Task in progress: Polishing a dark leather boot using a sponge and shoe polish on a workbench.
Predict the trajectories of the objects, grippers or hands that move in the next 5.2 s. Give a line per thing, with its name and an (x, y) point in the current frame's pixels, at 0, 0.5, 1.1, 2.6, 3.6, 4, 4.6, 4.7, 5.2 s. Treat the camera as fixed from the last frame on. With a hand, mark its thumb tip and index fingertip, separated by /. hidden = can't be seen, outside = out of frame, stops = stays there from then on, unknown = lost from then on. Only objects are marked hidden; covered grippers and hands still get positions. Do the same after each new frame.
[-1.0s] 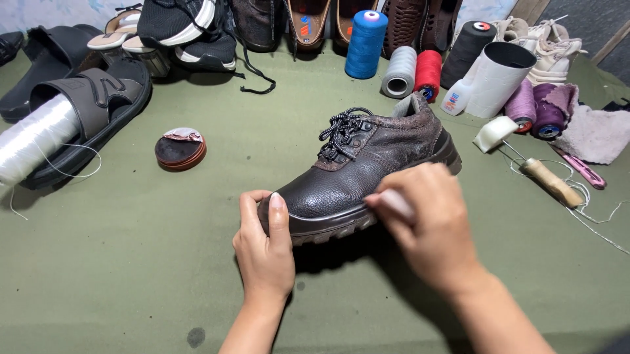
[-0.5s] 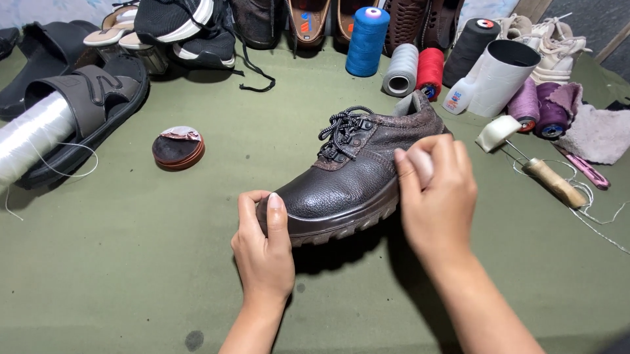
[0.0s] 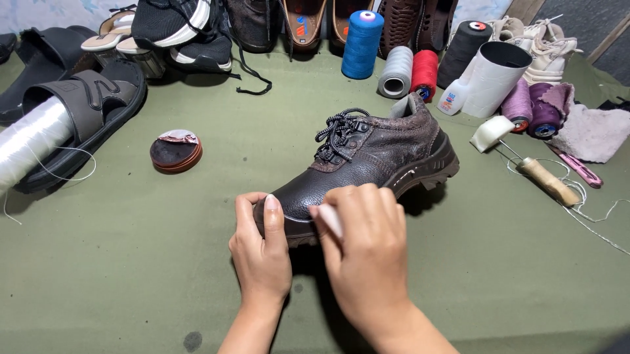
dark leather boot: (358, 167) (356, 169) (355, 170) (357, 169) (360, 145) (384, 143) stops
polish-stained white sponge: (330, 218) (330, 225) (449, 144) (414, 191) (433, 117) (454, 136) (417, 202) (415, 205) (471, 219)
round shoe polish tin: (176, 151) (176, 151) (176, 151) (176, 151) (176, 151) (176, 151) (179, 150) (190, 147) (375, 208)
left hand: (270, 203)/(271, 208) (270, 202)/(272, 206) (269, 202)/(272, 207) (257, 202)/(271, 209) (390, 231)/(320, 176) (357, 214)/(301, 166) (200, 162)/(135, 131) (212, 162)/(150, 130) (392, 224)/(326, 163)
right hand: (314, 210)/(329, 211) (311, 218)/(327, 211) (433, 131)/(450, 135) (392, 202)/(389, 186) (420, 106)/(426, 102) (466, 121)/(472, 121) (404, 216)/(424, 181) (405, 221)/(423, 178) (452, 235)/(501, 207)

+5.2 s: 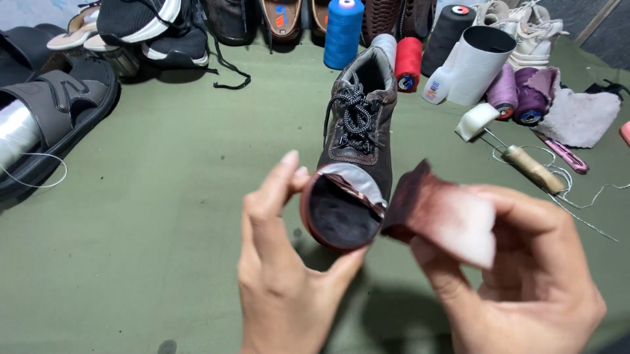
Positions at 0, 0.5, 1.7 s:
polish-stained white sponge: (441, 214) (368, 239) (345, 243)
round shoe polish tin: (343, 206) (347, 215) (330, 223)
left hand: (362, 222)/(285, 162) (363, 217)/(314, 189) (360, 235)/(290, 221)
right hand: (421, 231)/(471, 200) (369, 242)/(389, 233) (346, 253)/(353, 231)

